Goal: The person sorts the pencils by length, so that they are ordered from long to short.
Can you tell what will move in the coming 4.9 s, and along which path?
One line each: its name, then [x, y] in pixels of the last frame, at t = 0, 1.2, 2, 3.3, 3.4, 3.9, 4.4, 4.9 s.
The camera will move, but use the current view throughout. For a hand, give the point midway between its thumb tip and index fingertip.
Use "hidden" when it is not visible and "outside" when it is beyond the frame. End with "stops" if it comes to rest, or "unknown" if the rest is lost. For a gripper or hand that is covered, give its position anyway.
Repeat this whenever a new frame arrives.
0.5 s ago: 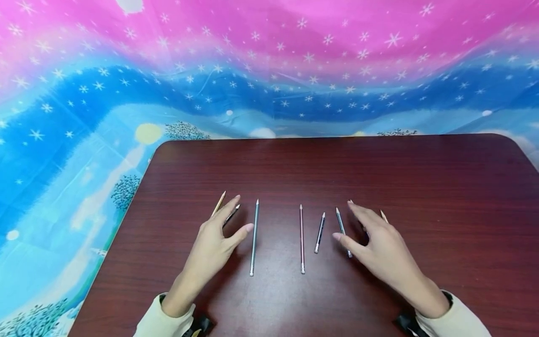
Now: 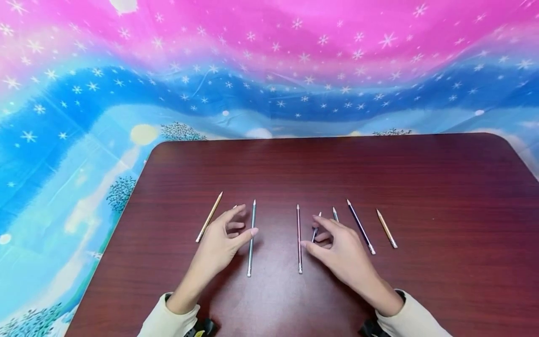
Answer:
long teal pencil: [252, 238] [252, 238] [252, 237] [254, 234] [254, 233] [252, 217] [247, 189] [242, 171]
pink striped pencil: [299, 240] [298, 239] [298, 236] [297, 233] [296, 231] [292, 217] [286, 198] [282, 195]
left hand: [254, 218] [258, 227] [257, 227] [257, 226] [258, 224] [255, 206] [250, 178] [245, 161]
right hand: [310, 230] [297, 233] [301, 231] [300, 227] [299, 226] [293, 212] [288, 192] [285, 188]

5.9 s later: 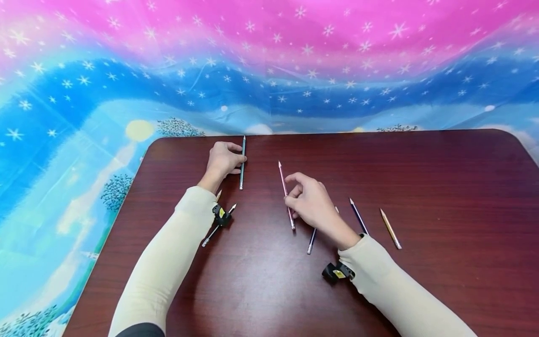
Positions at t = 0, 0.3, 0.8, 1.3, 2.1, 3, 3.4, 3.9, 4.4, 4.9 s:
pink striped pencil: [286, 196] [286, 196] [285, 196] [286, 197] [284, 196] [271, 176] [258, 164] [254, 162] [250, 162] [249, 163]
right hand: [289, 190] [288, 191] [288, 191] [287, 191] [285, 191] [272, 172] [259, 160] [255, 158] stops

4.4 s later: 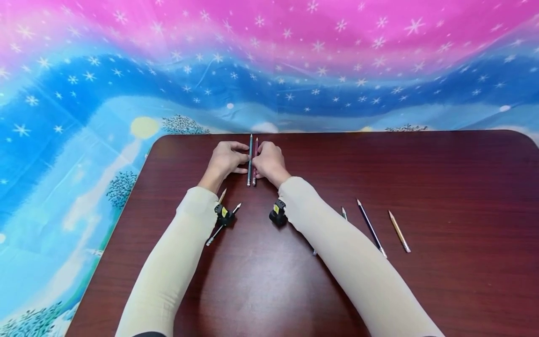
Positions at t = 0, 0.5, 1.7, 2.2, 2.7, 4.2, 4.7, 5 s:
left hand: [253, 152] [252, 152] [253, 151] [253, 151] [253, 151] [250, 150] [247, 160] [240, 175]
right hand: [258, 155] [258, 156] [257, 158] [257, 158] [257, 158] [258, 158] [280, 161] [314, 169]

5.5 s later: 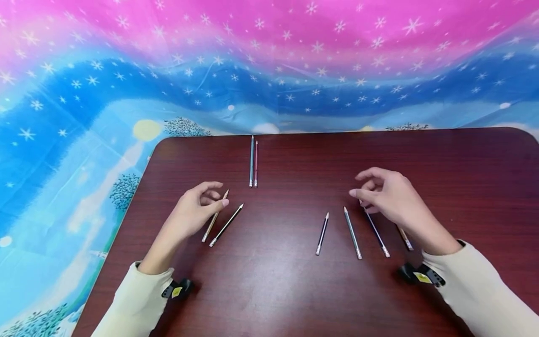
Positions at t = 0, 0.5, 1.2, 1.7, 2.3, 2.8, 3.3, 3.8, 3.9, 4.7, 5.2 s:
longer yellow pencil: [216, 215] [216, 215] [216, 216] [218, 216] [219, 216] [219, 216] [223, 213] [234, 198] [237, 194] [261, 171] [266, 163]
left hand: [227, 193] [221, 206] [220, 213] [224, 213] [224, 214] [224, 214] [226, 211] [236, 196] [239, 191] [264, 166] [270, 160]
right hand: [355, 187] [373, 205] [373, 220] stops

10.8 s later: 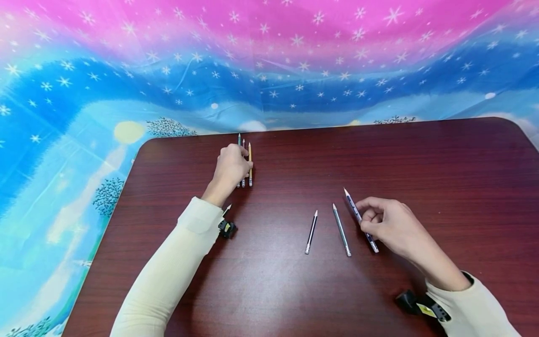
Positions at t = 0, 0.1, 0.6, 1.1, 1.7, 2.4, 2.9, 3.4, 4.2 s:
longer dark blue pencil: [360, 221] [360, 221] [361, 221] [361, 221] [357, 218] [322, 192] [296, 177] [278, 168] [258, 164]
right hand: [362, 217] [363, 217] [363, 217] [362, 217] [359, 213] [325, 189] [296, 175] [279, 166] [260, 161]

